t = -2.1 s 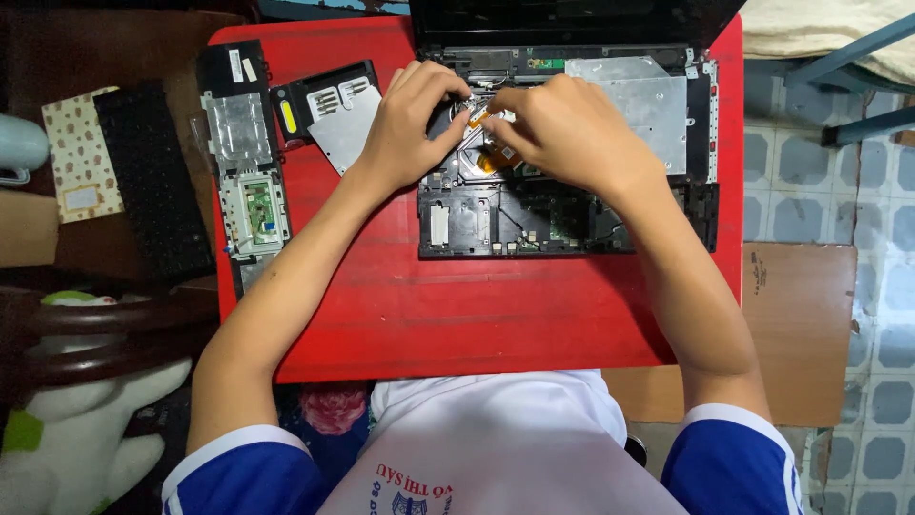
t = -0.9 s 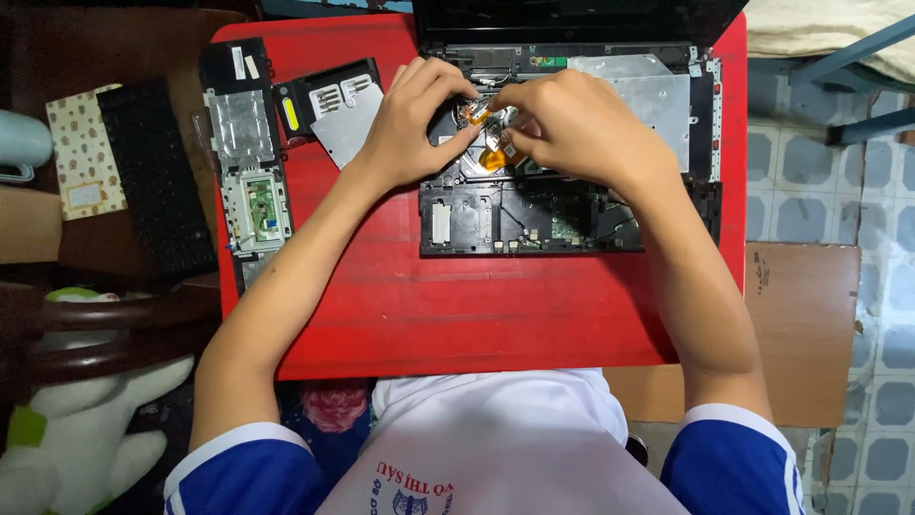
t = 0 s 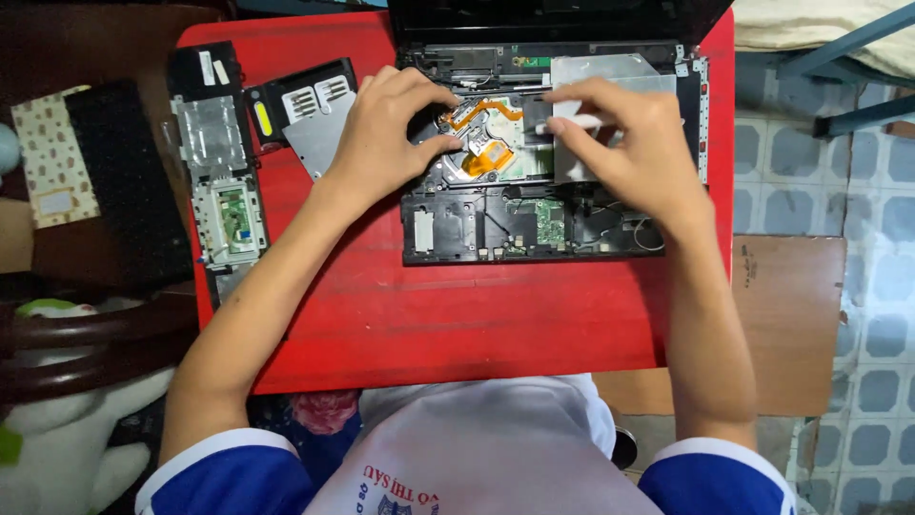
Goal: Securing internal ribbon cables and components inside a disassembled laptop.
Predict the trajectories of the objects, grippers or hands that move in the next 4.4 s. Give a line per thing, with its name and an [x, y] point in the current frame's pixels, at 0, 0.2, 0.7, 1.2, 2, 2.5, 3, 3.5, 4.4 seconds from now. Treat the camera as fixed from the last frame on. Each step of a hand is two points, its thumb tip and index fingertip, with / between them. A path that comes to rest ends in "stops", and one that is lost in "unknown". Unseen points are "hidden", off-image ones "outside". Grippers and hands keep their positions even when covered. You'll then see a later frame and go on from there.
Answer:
white precision screwdriver: [575, 124] [585, 132] [575, 137] [564, 138] [559, 139] stops
left hand: [464, 145]/[454, 105] [457, 116]/[458, 97] [439, 136]/[427, 138] [457, 149]/[443, 139] [446, 131]/[444, 139] [445, 121]/[436, 104] [434, 128]/[424, 110] [447, 133]/[427, 104] [452, 131]/[431, 109]
right hand: [553, 121]/[547, 99] [570, 128]/[568, 120] [558, 133]/[553, 123] [552, 133]/[545, 123] [548, 134]/[541, 129] [547, 137]/[542, 131] [545, 139]/[541, 132] stops

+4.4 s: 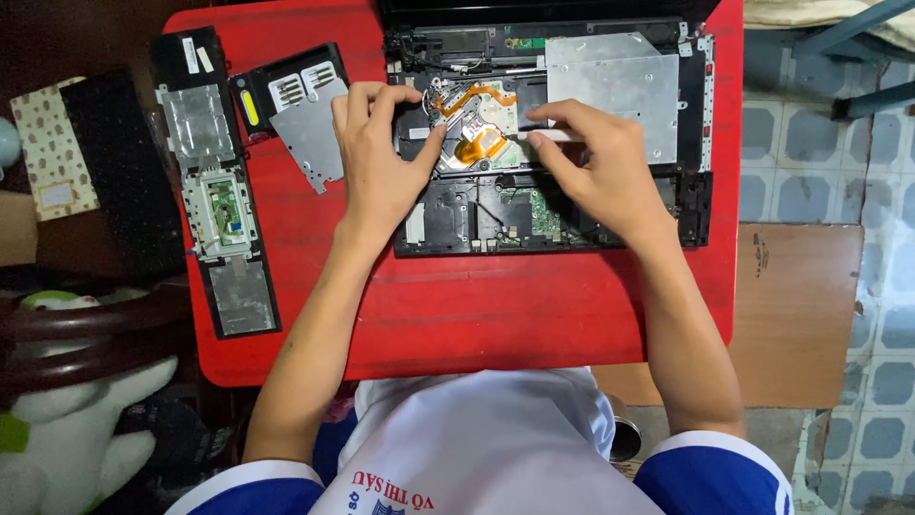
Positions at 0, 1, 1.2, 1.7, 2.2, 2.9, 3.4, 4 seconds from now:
left hand: [441, 123]/[419, 100] [441, 122]/[427, 100] [438, 119]/[429, 101] [433, 120]/[428, 101] [432, 121]/[427, 104] [433, 122]/[432, 110] [433, 122]/[432, 110] [410, 136]/[431, 114]

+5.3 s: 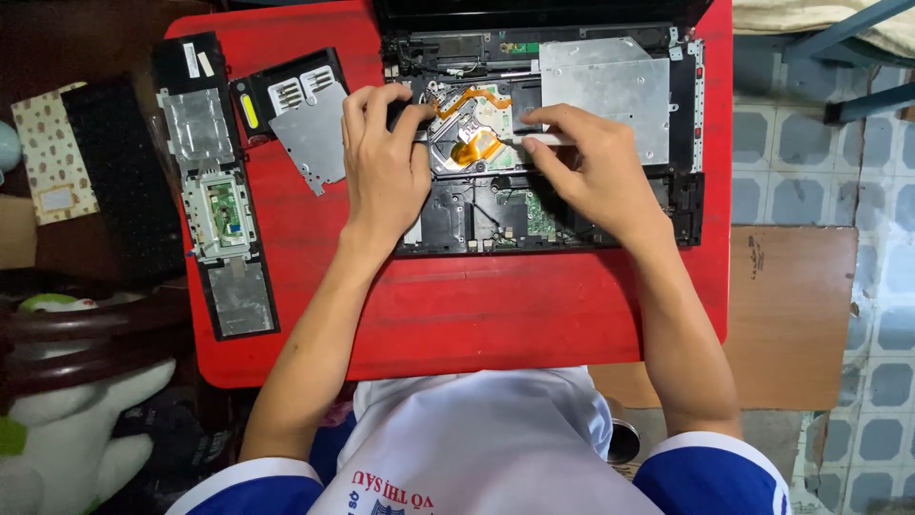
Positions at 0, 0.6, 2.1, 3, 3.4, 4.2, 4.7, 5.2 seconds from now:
left hand: [404, 142]/[424, 112] [399, 136]/[427, 114] [396, 139]/[426, 112] [404, 134]/[424, 113] [407, 131]/[423, 112] [423, 124]/[427, 114] [430, 122]/[425, 115] [453, 136]/[456, 117]

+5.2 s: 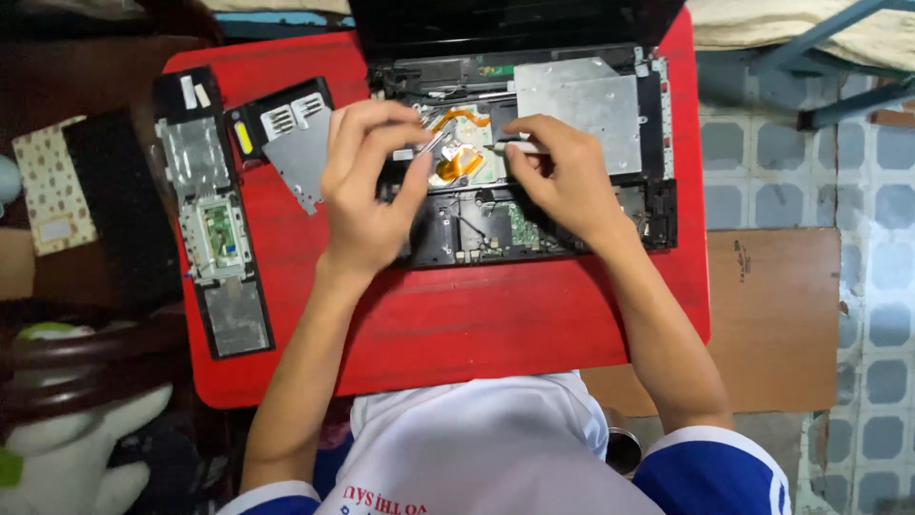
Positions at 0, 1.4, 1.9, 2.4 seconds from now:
left hand: [428, 153]/[430, 135] [368, 424]/[396, 441] [350, 436]/[387, 484] [446, 351]/[476, 333]

